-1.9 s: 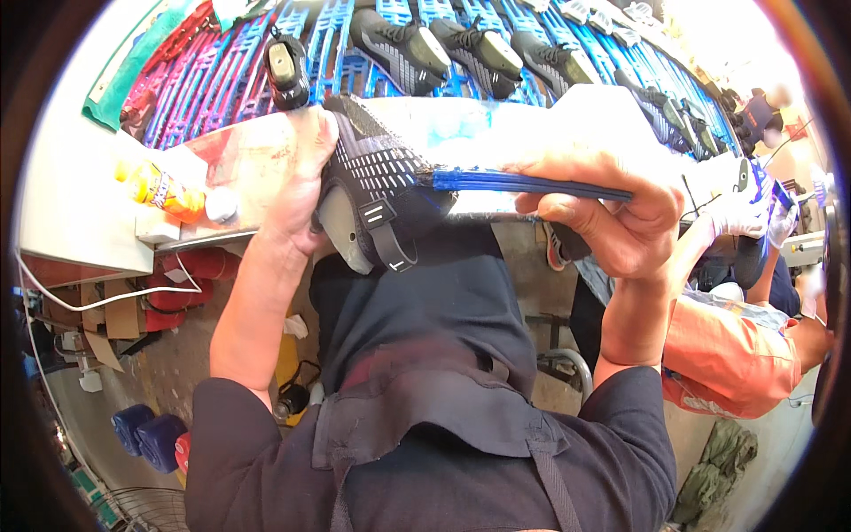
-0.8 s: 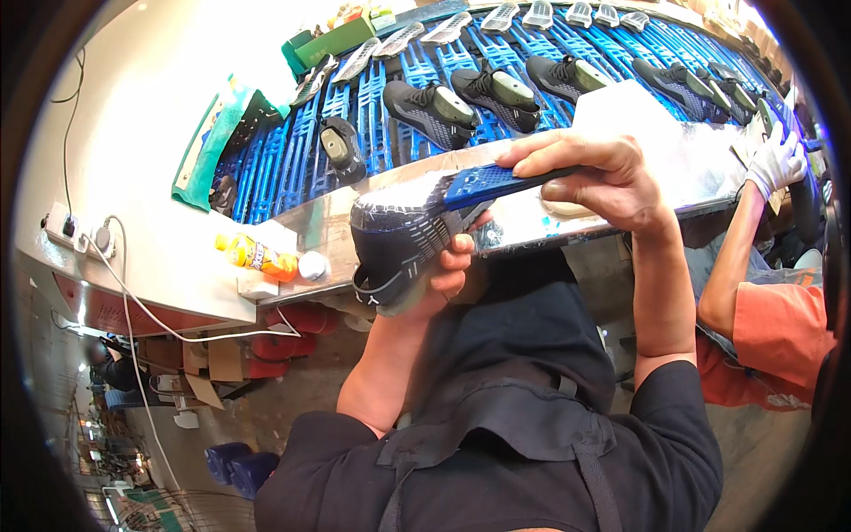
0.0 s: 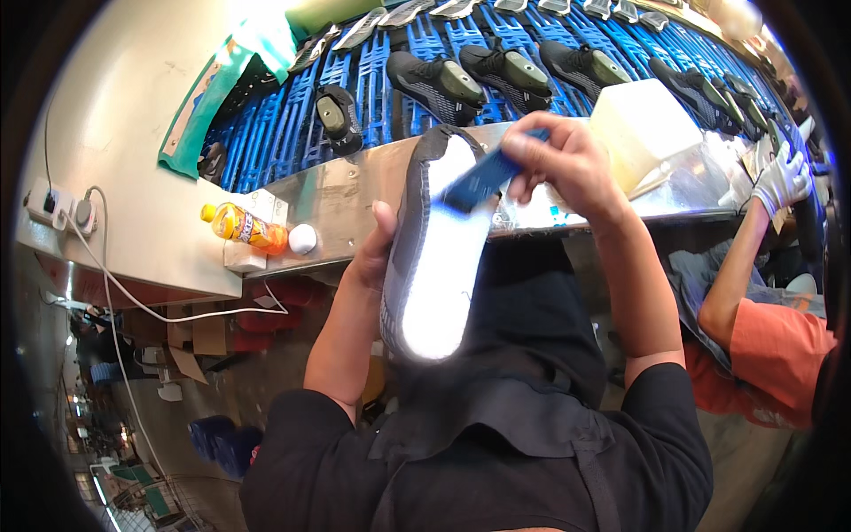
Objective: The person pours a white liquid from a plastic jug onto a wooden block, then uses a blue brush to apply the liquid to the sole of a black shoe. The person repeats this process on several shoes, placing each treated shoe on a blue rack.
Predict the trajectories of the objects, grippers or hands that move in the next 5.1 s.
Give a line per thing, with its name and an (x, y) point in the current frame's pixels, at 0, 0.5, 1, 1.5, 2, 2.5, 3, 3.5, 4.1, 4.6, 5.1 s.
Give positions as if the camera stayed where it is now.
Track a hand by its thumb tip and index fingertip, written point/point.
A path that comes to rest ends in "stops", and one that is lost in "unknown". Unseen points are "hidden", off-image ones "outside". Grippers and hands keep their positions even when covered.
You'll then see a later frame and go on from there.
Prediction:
blue brush: (489, 176) (519, 165) (507, 196) (498, 196) (518, 198) (551, 203) (593, 200) (645, 164) (608, 166) stops
black knit shoe: (436, 245) (323, 161) (272, 146) (280, 144) (290, 139) (290, 136) stops
black knit shoe: (338, 120) (338, 120) (338, 120) (338, 120) (338, 120) (334, 120) (351, 88) (434, 216) (481, 242) (472, 249) (461, 256)
left hand: (369, 198)/(457, 200) (320, 128)/(303, 145) (298, 121)/(265, 123) (302, 118)/(274, 121) (306, 92)/(279, 101) (356, 117)/(336, 122) (354, 103)/(312, 97) (450, 233)/(387, 186) (490, 285)/(438, 234) (491, 301)/(437, 241) (486, 301)/(443, 247)
right hand: (510, 143)/(503, 144) (540, 177)/(541, 158) (526, 203)/(528, 183) (517, 200)/(518, 184) (538, 206)/(540, 188) (567, 217)/(571, 197) (616, 221)/(616, 196) (660, 171)/(655, 154) (606, 162)/(609, 153) (611, 157)/(607, 151) (618, 163)/(612, 156)

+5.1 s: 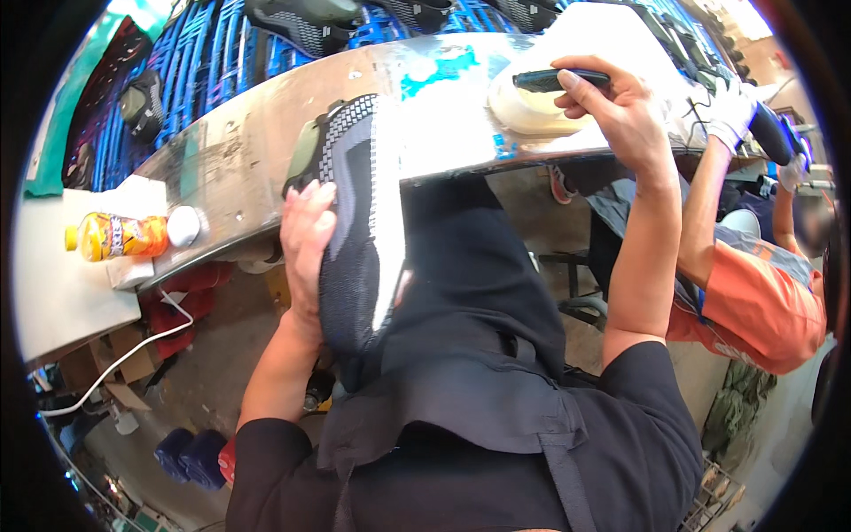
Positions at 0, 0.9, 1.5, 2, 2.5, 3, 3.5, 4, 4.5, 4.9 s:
blue brush: (556, 81) (562, 80) (468, 119) (438, 251) (451, 165) (455, 103) (465, 171) (490, 224) (540, 265) (586, 279)
black knit shoe: (354, 233) (353, 212) (360, 215) (361, 219) (356, 227) (355, 221) (357, 224) (365, 223) (396, 227) (417, 221)
left hand: (402, 267)/(329, 215) (400, 273)/(316, 217) (403, 268)/(346, 231) (411, 264)/(346, 230) (394, 278)/(337, 253) (378, 273)/(347, 264) (385, 278)/(357, 258) (390, 269)/(369, 258) (422, 261)/(402, 231) (447, 236)/(402, 173)
right hand: (564, 78)/(553, 69) (564, 81)/(553, 69) (521, 113)/(496, 107) (449, 280)/(448, 235) (472, 156)/(460, 133) (470, 103)/(462, 82) (477, 174)/(468, 149) (507, 219)/(491, 197) (552, 266)/(549, 238) (612, 278)/(607, 244)

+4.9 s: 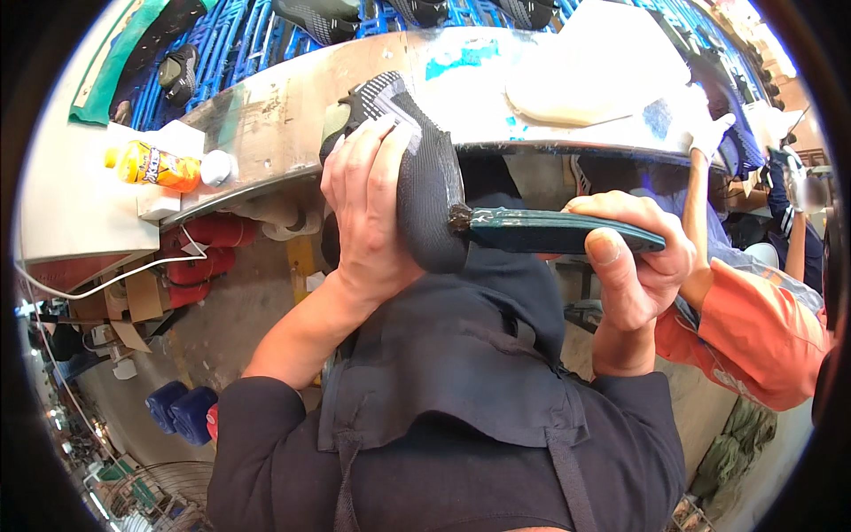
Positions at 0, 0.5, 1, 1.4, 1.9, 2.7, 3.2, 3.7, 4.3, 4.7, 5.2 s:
blue brush: (556, 230) (604, 133) (603, 138) (623, 84) outside (460, 75) (587, 79) (583, 96) (497, 123) (572, 71) (552, 77)
black knit shoe: (410, 170) (439, 131) (451, 140) (464, 92) outside (365, 6) (382, 68) (432, 142) (419, 140) (424, 149) (420, 151)
left hand: (441, 196)/(399, 125) (466, 172)/(408, 68) (472, 176)/(417, 73) (471, 146)/(400, 19) (437, 45)/outside (380, 76)/outside (366, 75)/(373, 45) (414, 117)/(429, 111) (392, 119)/(420, 108) (402, 174)/(421, 110) (410, 167)/(421, 116)
right hand: (583, 232)/(579, 197) (636, 137)/(625, 105) (639, 132)/(626, 98) (656, 92)/(641, 52) outside (468, 113)/(466, 68) (590, 76)/(590, 68) (595, 84)/(590, 83) (506, 162)/(506, 119) (596, 89)/(582, 59) (571, 87)/(563, 55)

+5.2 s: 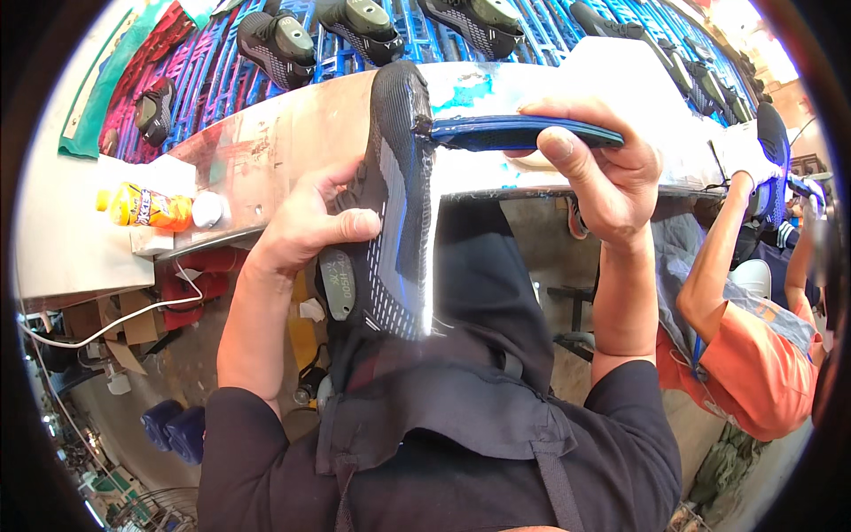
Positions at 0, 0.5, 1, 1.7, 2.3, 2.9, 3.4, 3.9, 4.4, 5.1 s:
blue brush: (519, 133) (509, 190) (505, 231) (537, 200) (490, 115) (465, 141) (390, 294) (392, 277) (427, 161) (426, 179)
black knit shoe: (392, 206) (392, 212) (386, 214) (360, 189) (332, 170) (327, 208) (361, 210) (298, 202) (179, 81) (186, 95)
left hand: (380, 228)/(395, 165) (384, 203)/(388, 172) (368, 179)/(383, 172) (312, 128)/(355, 119) (305, 150)/(362, 146) (356, 168)/(463, 168) (296, 174)/(382, 162) (246, 203)/(305, 157) (193, 68)/(162, 88) (199, 61)/(175, 69)
right hand: (539, 143)/(531, 107) (516, 205)/(516, 173) (515, 240)/(510, 205) (560, 219)/(542, 168) (542, 175)/(516, 112) (532, 173)/(504, 141) (439, 327)/(437, 296) (427, 285)/(414, 245) (438, 180)/(438, 155) (435, 198)/(440, 174)

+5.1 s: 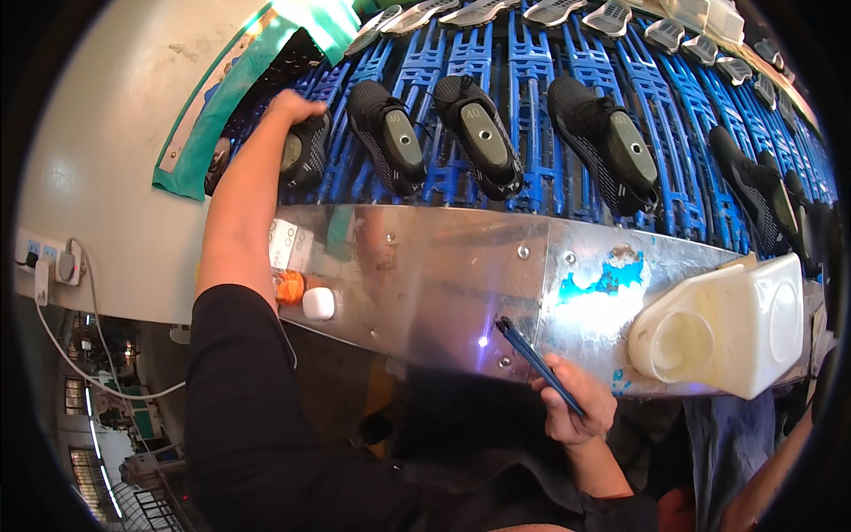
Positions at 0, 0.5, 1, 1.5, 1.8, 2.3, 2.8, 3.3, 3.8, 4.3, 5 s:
blue brush: (540, 367) (558, 349) (565, 339) (676, 386) (700, 365) (699, 350) (701, 356) (601, 352) (577, 466) (622, 368) (601, 430)
black knit shoe: (387, 137) (399, 143) (374, 143) (454, 436) (483, 438) (490, 434) (494, 437) (503, 434) (499, 424) (494, 407) (498, 407)
left hand: (322, 109)/(295, 107) (411, 108)/(402, 112) (371, 129)/(354, 113) (488, 330)/(420, 309) (505, 381)/(456, 358) (514, 412)/(467, 395) (494, 412)/(493, 406) (497, 415)/(498, 412) (494, 417)/(493, 418) (477, 427)/(480, 428) (480, 425)/(494, 434)
right hand: (541, 388)/(554, 368) (560, 364)/(570, 345) (575, 353)/(582, 327) (684, 409)/(694, 373) (704, 367)/(715, 346) (695, 348)/(696, 327) (710, 354)/(712, 335) (633, 375)/(617, 341) (582, 473)/(596, 448) (632, 379)/(644, 357) (610, 432)/(618, 416)

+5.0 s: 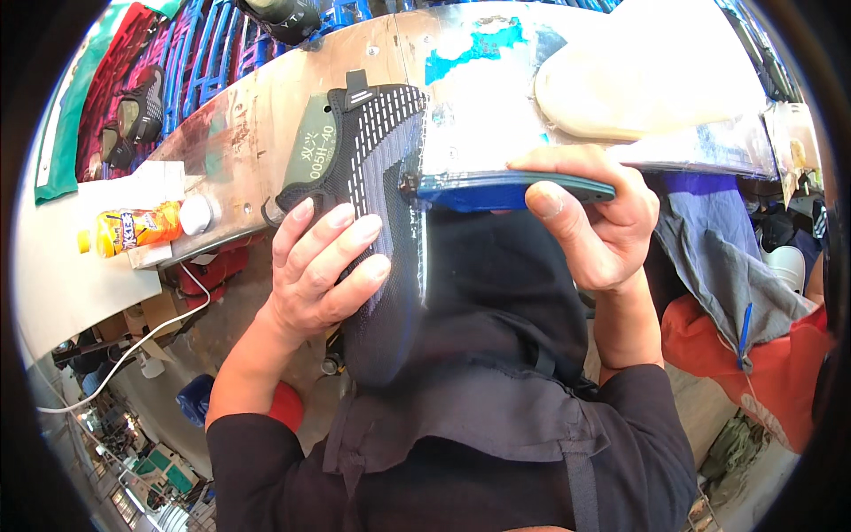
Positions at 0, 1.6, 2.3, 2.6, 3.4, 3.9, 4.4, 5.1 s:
blue brush: (508, 190) (654, 375) (764, 339) (753, 49) (542, 17) (715, 111) (655, 103) (576, 149)
black knit shoe: (367, 223) (447, 221) (480, 122) (408, 6) outside (318, 20) (427, 171) (445, 201)
left hand: (370, 263)/(380, 262) (468, 224)/(389, 140) (471, 178)/(373, 21) (443, 110)/outside (407, 48)/outside (361, 83)/(323, 5) (410, 130)/(425, 119) (436, 200)/(441, 142)
right hand: (526, 191)/(522, 160) (697, 398)/(709, 349) (780, 382)/(820, 313) unknown

